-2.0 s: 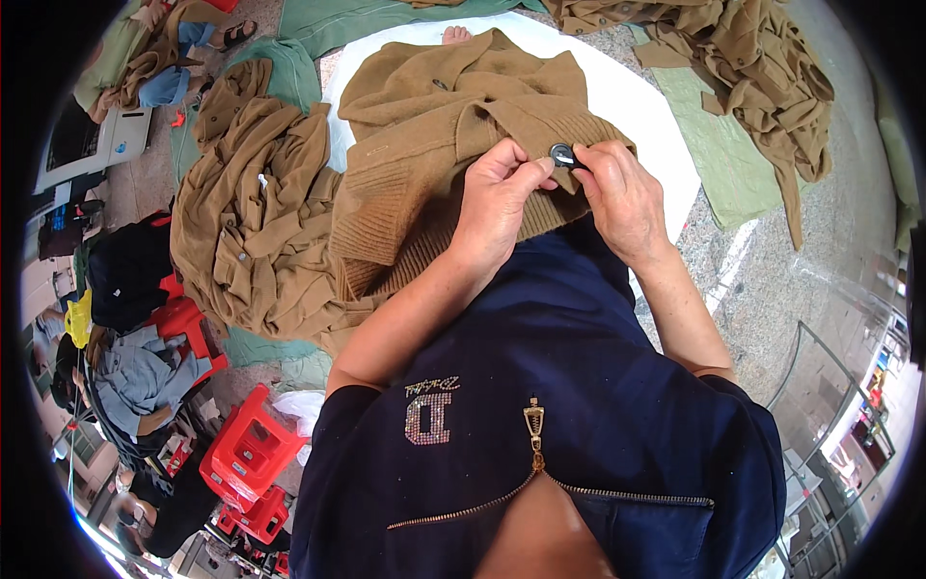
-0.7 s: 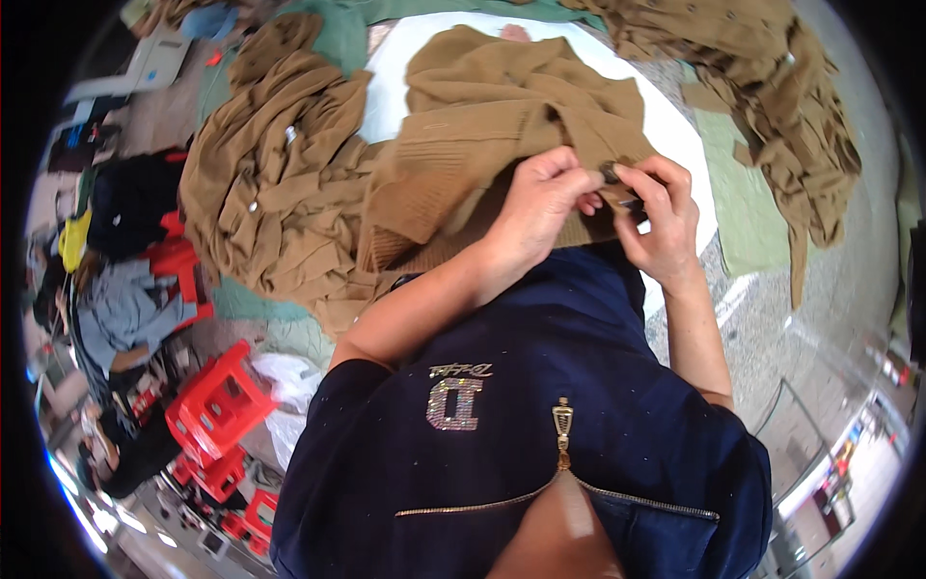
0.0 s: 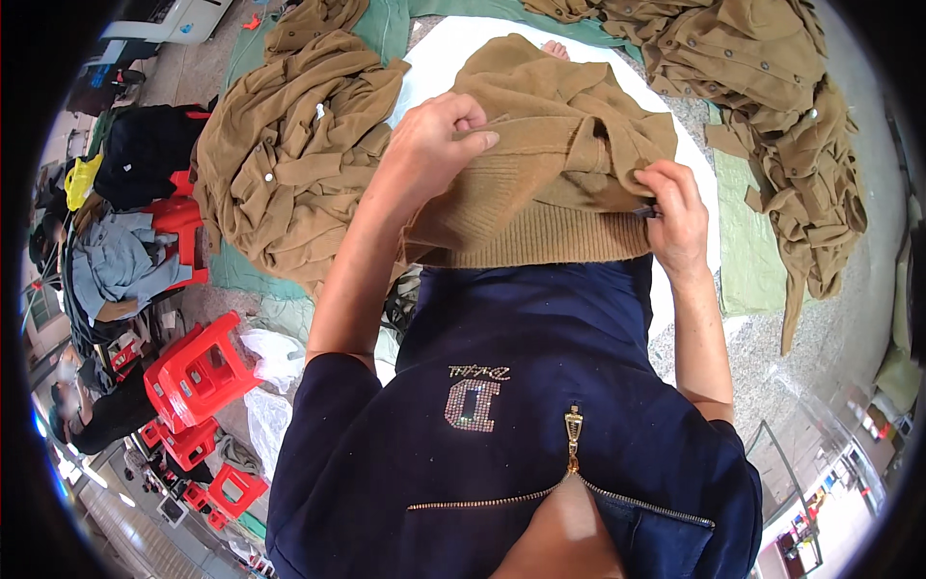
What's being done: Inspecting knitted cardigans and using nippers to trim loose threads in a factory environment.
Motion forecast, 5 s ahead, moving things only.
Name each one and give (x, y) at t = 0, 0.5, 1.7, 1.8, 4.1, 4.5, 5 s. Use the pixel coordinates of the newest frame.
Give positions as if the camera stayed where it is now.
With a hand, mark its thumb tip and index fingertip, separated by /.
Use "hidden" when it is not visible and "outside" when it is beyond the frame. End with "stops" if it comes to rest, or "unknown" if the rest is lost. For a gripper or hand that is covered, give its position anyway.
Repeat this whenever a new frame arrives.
brown knitted cardigan: (538, 156) (542, 153) (544, 136) (546, 130) hidden hidden hidden
brown knitted cardigan: hidden hidden hidden hidden (337, 206) (438, 206) (288, 116)
black thread nippers: (651, 210) (575, 210) (590, 197) (596, 194) hidden hidden hidden
left hand: (489, 138)/(473, 130) (470, 152)/(463, 147) (538, 194)/(535, 173) (536, 191)/(529, 175) (402, 181)/(399, 176) (545, 225)/(542, 210) (168, 68)/(176, 37)
right hand: (660, 202)/(645, 175) (598, 214)/(570, 192) (556, 192)/(564, 163) (555, 193)/(569, 169) (622, 95)/(618, 90) (460, 180)/(453, 157) (498, 127)/(496, 85)

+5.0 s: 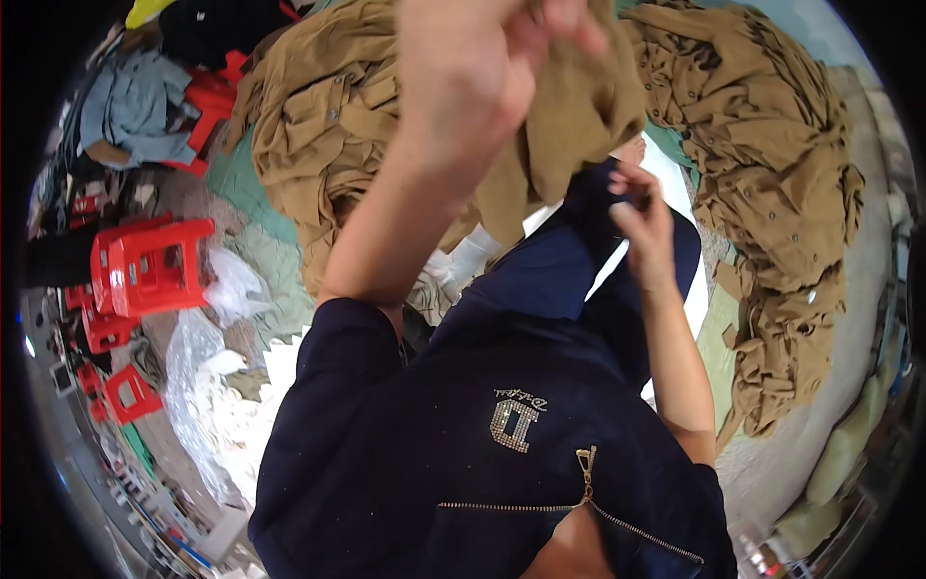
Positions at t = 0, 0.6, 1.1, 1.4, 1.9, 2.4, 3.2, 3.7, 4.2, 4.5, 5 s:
brown knitted cardigan: (572, 109) (599, 13) (567, 237) (583, 238) (678, 274) (586, 247) (630, 264) (613, 258) (602, 253) stops
black thread nippers: hidden hidden hidden hidden hidden (682, 312) (687, 349) (684, 333) (680, 317) (674, 285) (682, 299)
right hand: (611, 204)/(621, 167) (788, 135)/(784, 123) (657, 387)/(658, 384) (683, 248)/(705, 228) (838, 332)/(855, 334) (674, 316)/(686, 304) (676, 351)/(695, 319) (666, 311)/(673, 292) (666, 305)/(671, 293) (659, 271)/(682, 268) (684, 286)/(678, 277)

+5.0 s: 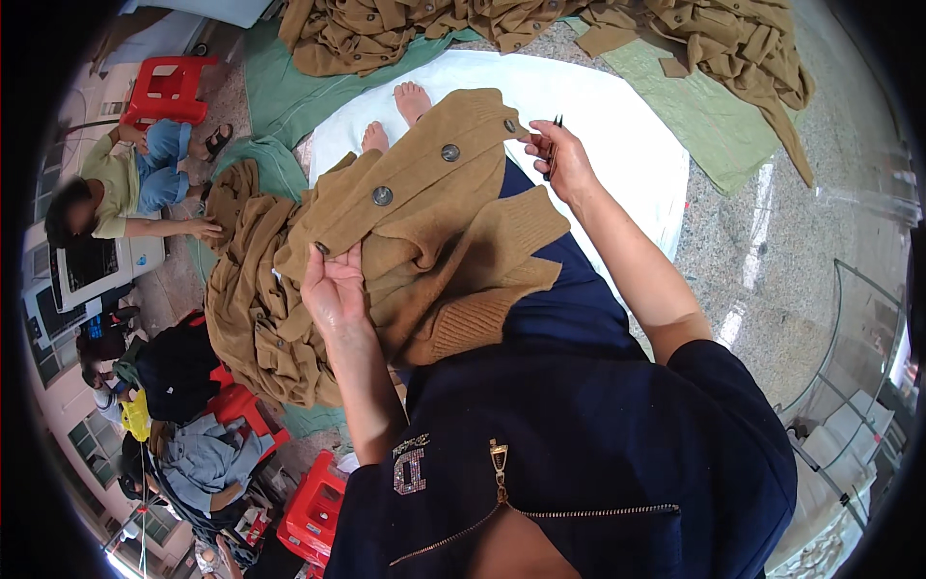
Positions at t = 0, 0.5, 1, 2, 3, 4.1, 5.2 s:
brown knitted cardigan: (431, 232) (403, 224) (407, 229) (409, 237) (420, 243) (511, 173) (407, 268)
black thread nippers: (556, 133) (582, 150) (599, 166) (590, 142) (431, 171) hidden (463, 314)
left hand: (309, 245)/(318, 223) (441, 194)/(489, 193) (520, 168)/(527, 162) (525, 173)/(531, 175) (335, 287)/(346, 274) (217, 195)/(225, 175) (375, 245)/(371, 235)
right hand: (538, 126)/(528, 127) (558, 143)/(561, 138) (595, 171)/(600, 158) (587, 160)/(584, 145) (442, 178)/(416, 162) unknown

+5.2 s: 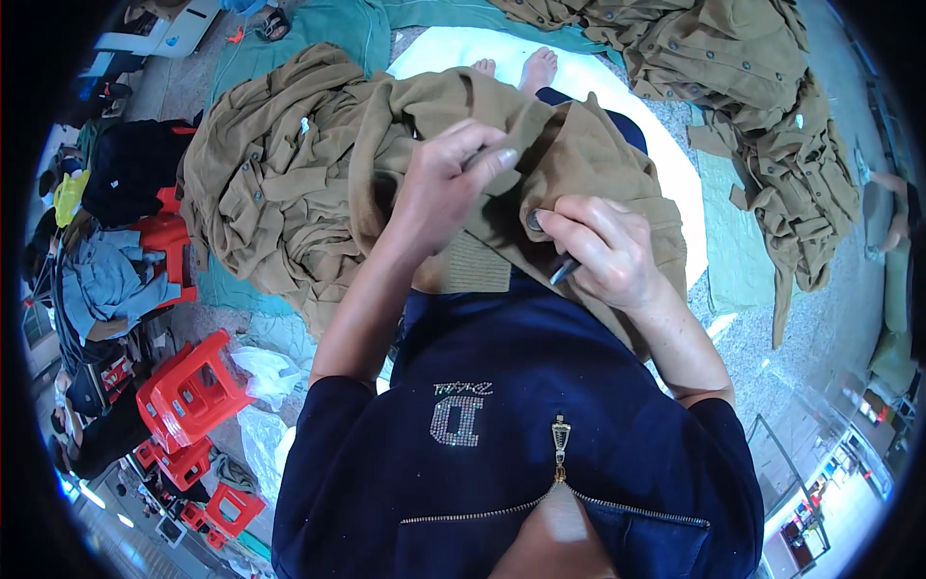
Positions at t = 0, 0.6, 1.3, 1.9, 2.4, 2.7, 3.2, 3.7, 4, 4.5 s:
brown knitted cardigan: (528, 195) (553, 179) (519, 171) (501, 167) (502, 178) stops
black thread nippers: (566, 269) (470, 209) (501, 210) (526, 169) (523, 204) (543, 183) (550, 167) (580, 169) (585, 173) (555, 259)
left hand: (504, 154)/(499, 143) (444, 179)/(434, 176) (456, 158)/(463, 159) (491, 182)/(482, 157) (487, 182)/(477, 154) (484, 186)/(472, 161) (481, 165)/(475, 152) (372, 192)/(371, 186) (351, 196)/(352, 187) (500, 134)/(505, 146)
right hand: (565, 234)/(553, 217) (478, 208)/(473, 199) (494, 184)/(489, 172) (495, 172)/(508, 146) (516, 181)/(517, 172) (514, 175)/(526, 166) (519, 161)/(528, 153) (565, 182)/(569, 164) (559, 189)/(562, 175) (557, 199)/(547, 188)

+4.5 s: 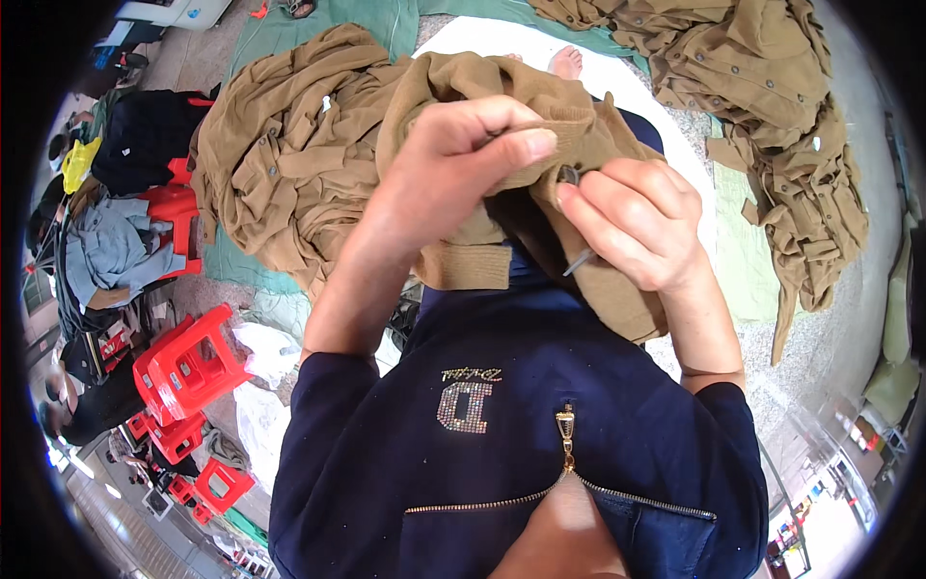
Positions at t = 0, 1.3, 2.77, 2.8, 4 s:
brown knitted cardigan: (532, 181) (537, 173) (555, 181) stops
black thread nippers: (582, 261) (607, 203) (655, 246) (644, 267) (600, 199)
left hand: (541, 134)/(543, 147) (560, 200)/(561, 167) (477, 168)/(489, 166) (507, 169)/(518, 170) (549, 218)/(527, 189)
right hand: (587, 203)/(582, 192) (573, 196)/(584, 172) (634, 200)/(628, 181) (615, 214)/(611, 194) (567, 208)/(581, 194)

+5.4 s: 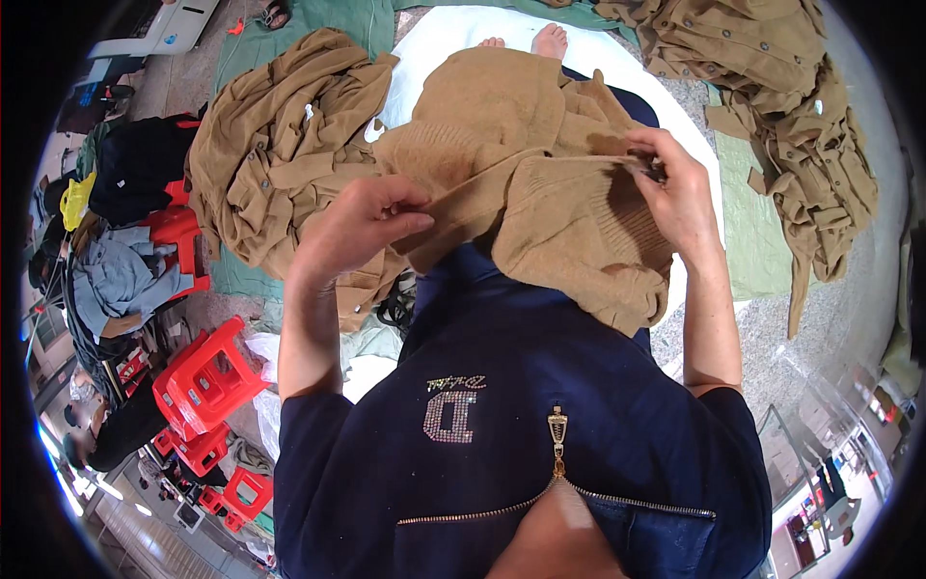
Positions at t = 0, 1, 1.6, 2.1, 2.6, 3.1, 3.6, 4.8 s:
brown knitted cardigan: (532, 181) (542, 161) (558, 159) (548, 166) (572, 164) hidden hidden hidden
black thread nippers: (653, 169) (580, 214) (589, 213) (600, 216) (579, 198) hidden hidden (511, 91)
left hand: (422, 214)/(419, 204) (536, 207)/(525, 182) (529, 211)/(507, 192) (539, 217)/(512, 192) (499, 176)/(492, 172) (419, 150)/(418, 153) (392, 217)/(390, 221) (473, 232)/(465, 222)
right hand: (640, 169)/(633, 146) (558, 204)/(559, 179) (557, 211)/(566, 201) (560, 205)/(577, 201) (570, 192)/(565, 171) unknown

